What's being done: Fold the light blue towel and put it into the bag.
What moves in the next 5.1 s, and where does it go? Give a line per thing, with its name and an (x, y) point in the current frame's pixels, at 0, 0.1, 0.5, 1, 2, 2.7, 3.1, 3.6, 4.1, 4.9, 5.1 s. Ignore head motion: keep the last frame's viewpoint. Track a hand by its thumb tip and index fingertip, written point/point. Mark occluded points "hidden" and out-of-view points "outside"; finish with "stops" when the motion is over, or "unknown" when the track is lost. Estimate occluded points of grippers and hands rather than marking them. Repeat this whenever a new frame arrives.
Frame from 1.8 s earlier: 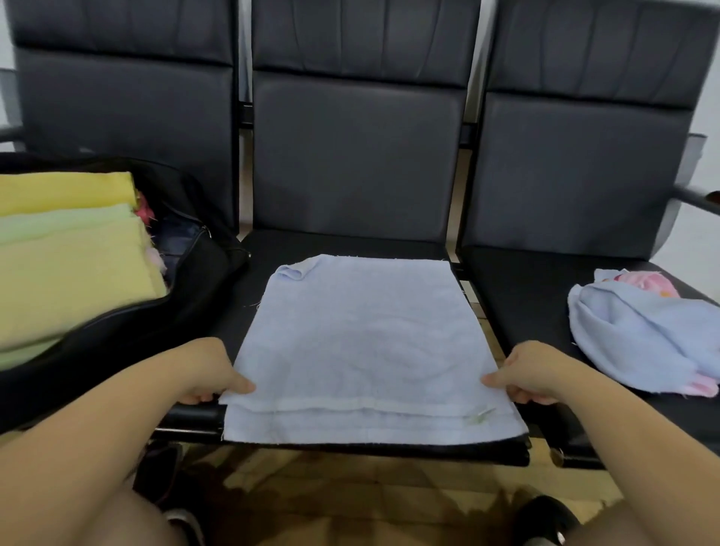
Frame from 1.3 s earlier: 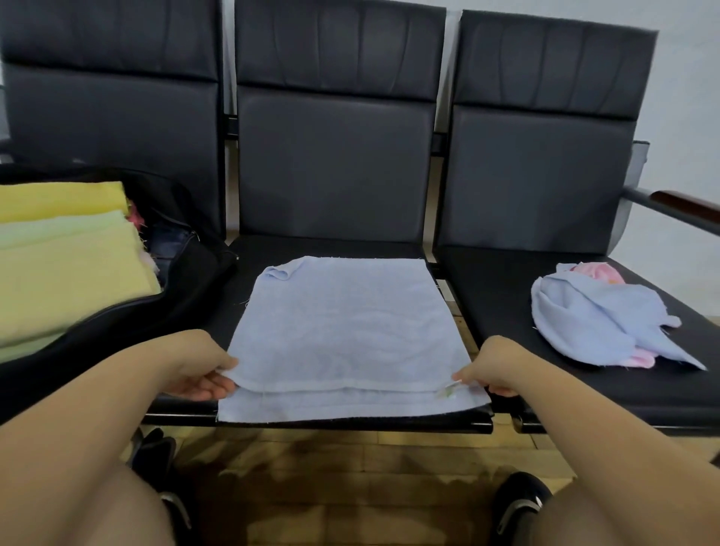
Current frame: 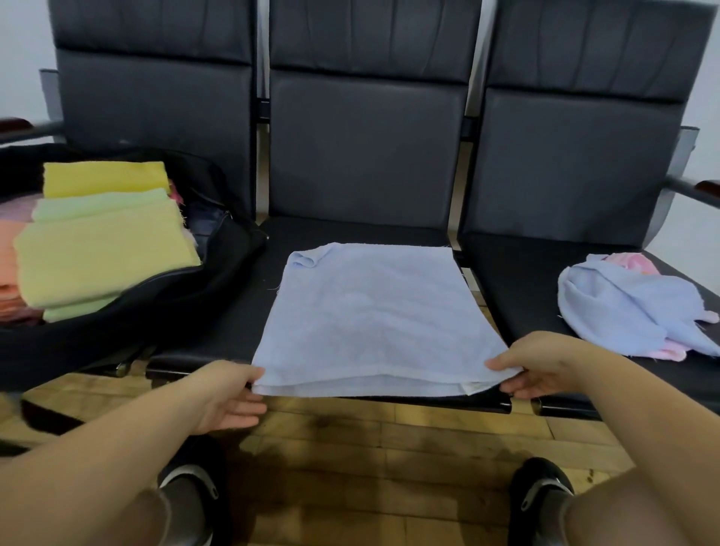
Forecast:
light blue towel: (377, 317) (377, 319) (365, 290) (381, 242) (369, 285) (370, 313) (370, 318) (359, 310) (369, 293) (331, 314) (362, 288)
left hand: (265, 375)/(261, 384) (260, 372)/(261, 378) (227, 243)/(234, 244) (213, 95)/(220, 92) (268, 202)/(273, 193) (294, 300)/(279, 289) (358, 309)/(339, 279) (317, 283)/(315, 273) (273, 337)/(276, 323) (267, 299)/(262, 289) (315, 236)/(321, 235)
right hand: (484, 372)/(490, 370) (480, 370)/(483, 367) (523, 228)/(516, 227) (607, 67)/(554, 91) (479, 206)/(472, 203) (443, 296)/(451, 289) (381, 300)/(413, 279) (396, 284)/(411, 258) (274, 339)/(282, 323) (340, 274)/(342, 282) (392, 265)/(397, 274)

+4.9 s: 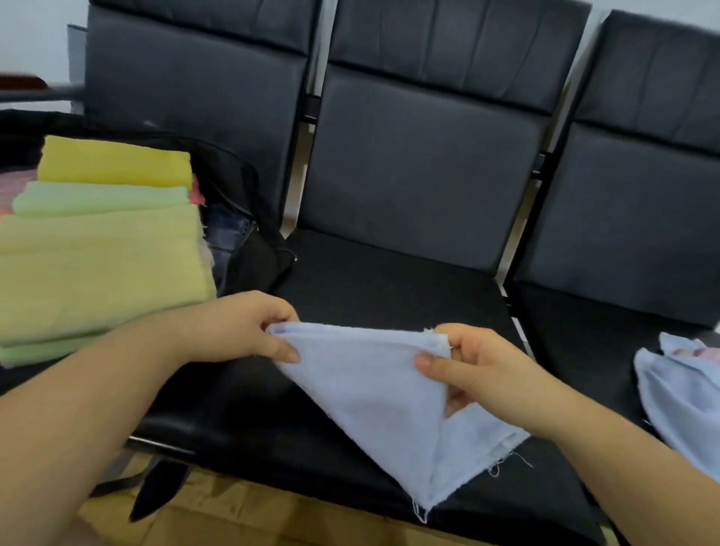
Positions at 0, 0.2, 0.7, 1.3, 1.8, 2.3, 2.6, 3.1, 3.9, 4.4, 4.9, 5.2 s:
light blue towel: (388, 405) (455, 376) (463, 399) (483, 421) (491, 415) (473, 391) (469, 388) (495, 399) (156, 200) (68, 151) (110, 186) (85, 163)
left hand: (302, 364)/(297, 347) (380, 293)/(383, 288) (419, 341)/(395, 322) (434, 471)/(432, 431) (431, 389)/(414, 393) (417, 340)/(392, 344) (433, 357)/(386, 353) (470, 374)/(471, 326) (111, 138)/(114, 166) outside/(3, 135) (54, 169)/(28, 184) (83, 132)/(63, 122)
right hand: (412, 357)/(409, 363) (487, 359)/(499, 379) (522, 372)/(535, 375) (477, 464)/(466, 417) (517, 475)/(514, 437) (511, 368)/(521, 370) (508, 370)/(512, 368) (495, 407)/(504, 319) (258, 207)/(271, 210) (147, 133)/(175, 149) (159, 163)/(189, 181) (112, 142)/(138, 136)

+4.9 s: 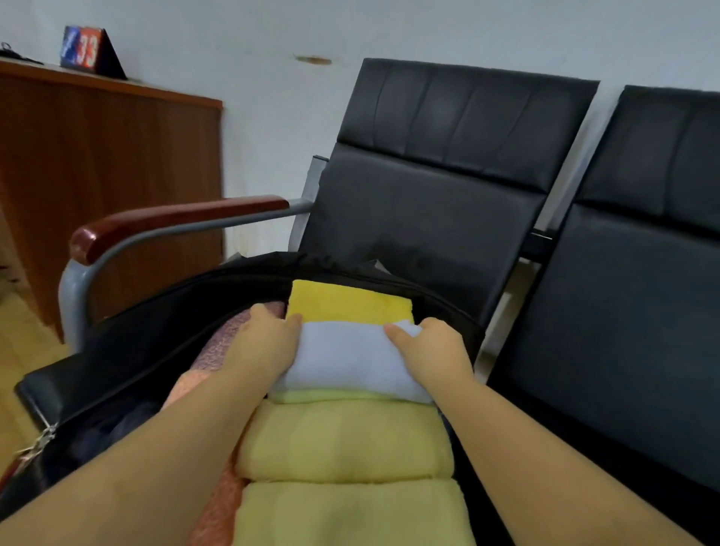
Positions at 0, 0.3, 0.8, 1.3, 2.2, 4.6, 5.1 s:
light blue towel: (349, 358) (346, 353) (354, 373) (373, 368) stops
left hand: (295, 315)/(269, 325) (342, 301)/(318, 277) (346, 359)/(333, 322) (469, 346)/(444, 321) unknown
right hand: (390, 323)/(412, 342) (367, 316)/(381, 296) (366, 361)/(383, 330) (474, 399)/(486, 357) unknown

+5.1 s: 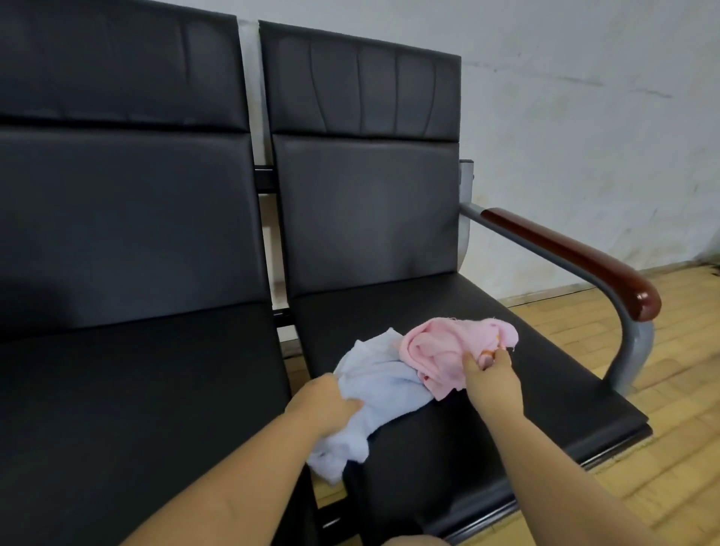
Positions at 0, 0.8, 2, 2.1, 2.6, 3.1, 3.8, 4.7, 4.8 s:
light blue towel: (366, 392) (180, 444) outside outside outside outside outside outside outside
pink striped towel: (450, 349) (347, 381) (398, 345) stops
left hand: (358, 395)/(341, 387) (170, 411)/(157, 417) (156, 535)/(153, 492) (78, 536)/(98, 542) outside outside outside unknown
right hand: (468, 359)/(488, 353) (314, 391)/(328, 345) (154, 472)/(166, 418) (129, 520)/(154, 473) outside outside (108, 533)/outside outside (289, 460)/(279, 467)

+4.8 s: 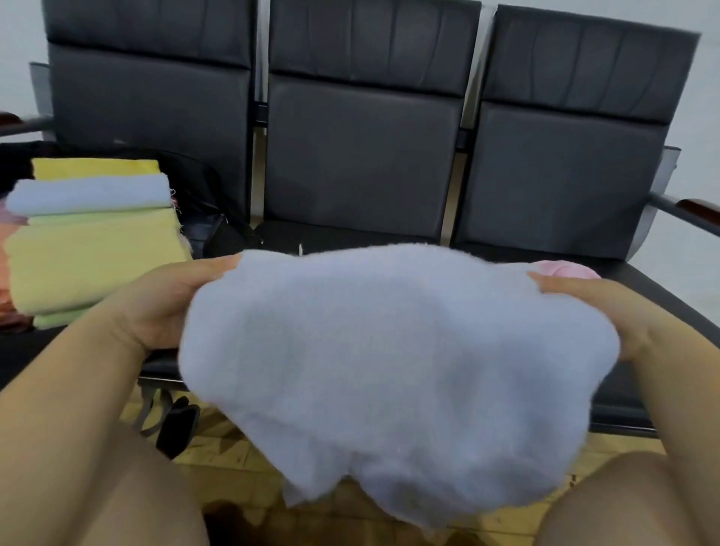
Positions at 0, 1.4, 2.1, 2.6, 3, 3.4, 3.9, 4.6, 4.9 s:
light blue towel: (396, 371) (363, 319) (365, 302) (366, 332) (370, 344) (376, 347) (367, 352) (379, 329) (370, 329)
left hand: (250, 274)/(278, 271) (335, 267)/(316, 246) (333, 244)/(317, 248) (293, 291)/(271, 280) (277, 327)/(263, 325) (278, 302)/(285, 301) (258, 302)/(259, 308) (253, 171)/(261, 200) (267, 230)/(253, 251)
right hand: (525, 277)/(512, 284) (393, 277)/(410, 259) (395, 251)/(407, 241) (423, 295)/(436, 280) (460, 333)/(468, 332) (475, 326)/(471, 317) (470, 338)/(477, 341) (536, 208)/(510, 227) (490, 244)/(487, 256)

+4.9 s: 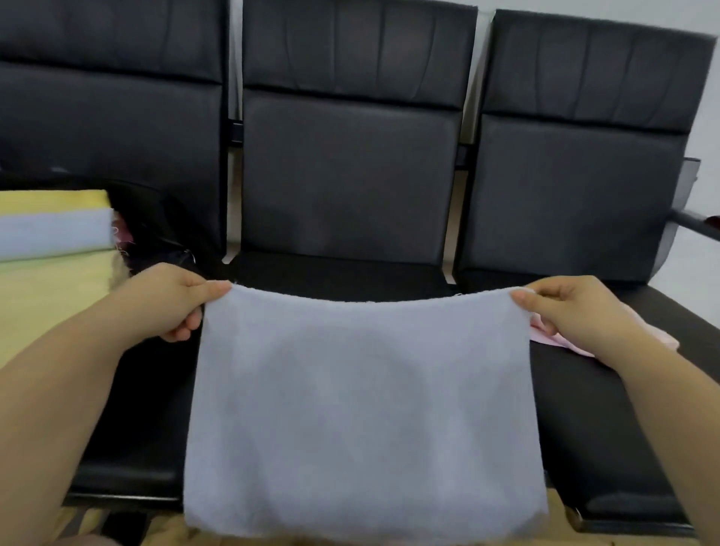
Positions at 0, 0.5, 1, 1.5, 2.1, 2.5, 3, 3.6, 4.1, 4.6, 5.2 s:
light blue towel: (366, 411) (362, 369) (358, 345) (362, 345) (368, 349) (366, 346) (369, 332) (362, 405) (363, 408) (361, 393) (367, 443)
left hand: (229, 280)/(208, 311) (322, 344)/(302, 292) (288, 350)/(265, 324) (256, 396)/(230, 408) (262, 407)/(245, 419) (262, 402)/(249, 422) (237, 293)/(246, 288) (165, 184)/(184, 179) (253, 275)/(263, 266) (242, 267)/(256, 258) (207, 398)/(220, 411)
right hand: (514, 290)/(510, 304) (407, 334)/(439, 277) (415, 351)/(428, 317) (473, 397)/(485, 401) (500, 395)/(504, 400) (493, 384)/(496, 386) (523, 317)/(515, 311) (564, 208)/(554, 204) (473, 278)/(466, 269) (481, 278)/(471, 267) (555, 417)/(521, 394)

